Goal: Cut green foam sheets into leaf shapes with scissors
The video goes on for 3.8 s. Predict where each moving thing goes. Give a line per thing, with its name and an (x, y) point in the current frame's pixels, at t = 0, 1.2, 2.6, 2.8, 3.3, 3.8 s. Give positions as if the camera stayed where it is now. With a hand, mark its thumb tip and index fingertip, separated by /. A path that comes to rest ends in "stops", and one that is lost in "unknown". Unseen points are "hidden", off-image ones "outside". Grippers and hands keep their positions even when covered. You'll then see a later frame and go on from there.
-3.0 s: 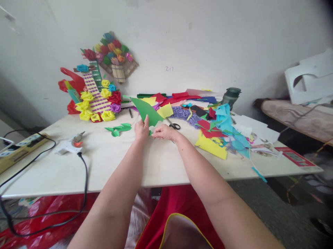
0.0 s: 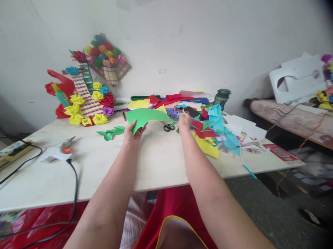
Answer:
large green foam sheet: (147, 116) (149, 117) (154, 116) (154, 117) (153, 120) (151, 149)
left hand: (136, 121)/(137, 120) (140, 123)/(139, 122) (147, 127)/(147, 124) (147, 128)/(147, 125) (139, 119)/(142, 120) (132, 118)/(147, 124)
right hand: (181, 116)/(178, 114) (185, 101)/(181, 112) (164, 118)/(166, 122) (172, 115)/(171, 119) (170, 118)/(171, 118) (164, 129)/(162, 126)

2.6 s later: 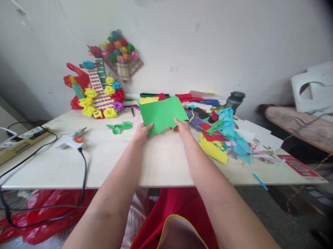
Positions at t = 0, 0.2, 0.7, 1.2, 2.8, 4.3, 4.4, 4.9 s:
large green foam sheet: (162, 114) (162, 115) (161, 118) (157, 146) (163, 146) stops
left hand: (155, 124)/(154, 121) (155, 125)/(155, 123) (147, 116)/(151, 116) (142, 114)/(155, 122) (157, 126)/(156, 124) stops
right hand: (172, 117)/(174, 121) (180, 114)/(179, 119) (179, 117)/(179, 118) (172, 127)/(170, 125) (168, 127)/(172, 128) (173, 128)/(172, 126) (172, 128)/(171, 126) (169, 127)/(170, 124)

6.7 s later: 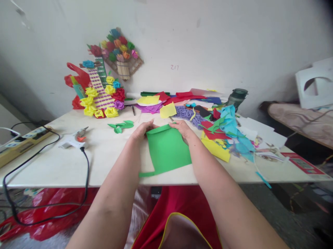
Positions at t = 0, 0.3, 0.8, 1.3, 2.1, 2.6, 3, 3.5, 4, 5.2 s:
large green foam sheet: (168, 149) (168, 152) (167, 141) (162, 116) (162, 111) (162, 114) (159, 115) (166, 114) (165, 108) (161, 112)
left hand: (155, 120)/(158, 129) (161, 132)/(158, 134) (156, 124)/(154, 127) (144, 114)/(143, 119) (153, 117)/(150, 121) (149, 117)/(149, 120) (150, 117)/(149, 119) (147, 114)/(150, 118) (154, 116)/(155, 117) (154, 123)/(154, 120)
right hand: (168, 125)/(169, 126) (166, 127)/(168, 130) (191, 112)/(179, 116) (185, 114)/(178, 116) (161, 126)/(163, 131) (161, 128)/(167, 132) (162, 126)/(166, 130) (175, 115)/(175, 116) (181, 111)/(175, 117) (192, 109)/(179, 115)

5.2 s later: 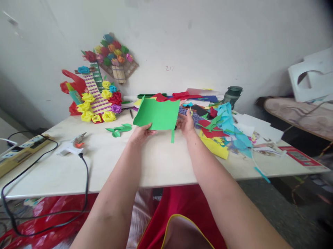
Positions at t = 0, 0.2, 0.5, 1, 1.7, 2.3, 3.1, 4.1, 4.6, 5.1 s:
large green foam sheet: (158, 114) (162, 120) (167, 103) (161, 106) (157, 117) (158, 116) (158, 113) (157, 119) (156, 114) (156, 115)
left hand: (152, 125)/(151, 122) (155, 124)/(154, 125) (154, 122)/(155, 119) (162, 127)/(157, 114) (151, 119)/(151, 121) (152, 120)/(151, 122) (150, 121)/(145, 118) (156, 123)/(155, 124) (155, 123)/(152, 124) (155, 123)/(151, 123)
right hand: (188, 109)/(176, 115) (177, 115)/(179, 118) (180, 110)/(178, 116) (173, 114)/(171, 118) (169, 120)/(170, 118) (167, 119)/(172, 122) (167, 120)/(171, 118) (166, 121)/(170, 120) (164, 124)/(169, 123) (163, 122)/(168, 122)

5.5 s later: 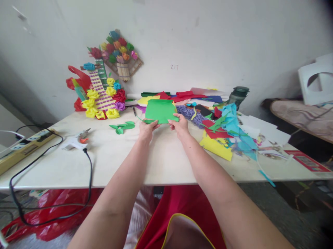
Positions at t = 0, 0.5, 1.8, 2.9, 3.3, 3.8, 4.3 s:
right hand: (168, 120)/(173, 115) (173, 116)/(181, 111) (161, 121)/(163, 123) (166, 117)/(168, 124) (168, 117)/(169, 123) (165, 117)/(167, 124) (165, 118)/(169, 124)

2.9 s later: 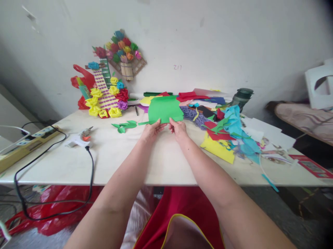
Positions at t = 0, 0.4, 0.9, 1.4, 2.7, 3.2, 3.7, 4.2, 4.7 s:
large green foam sheet: (165, 110) (163, 109) (160, 106) (160, 112) (154, 117) (153, 116) (153, 116) (150, 115) (144, 110)
black-handled scissors: (183, 125) (183, 125) (183, 125) (183, 125) (183, 125) (177, 124) (177, 125) (177, 126) (172, 125)
left hand: (161, 120)/(162, 121) (159, 119)/(159, 120) (161, 120)/(161, 122) (156, 116)/(156, 121) (157, 119)/(155, 122) (150, 119)/(150, 119) (149, 119)/(150, 119) (149, 119)/(150, 118) (147, 115)/(148, 117)
right hand: (169, 117)/(170, 125) (170, 117)/(171, 123) (167, 117)/(169, 124) (167, 118)/(170, 124) (169, 119)/(169, 126) (182, 126)/(181, 125) (180, 127)/(180, 126) (179, 129)/(179, 127) (169, 125)/(170, 126)

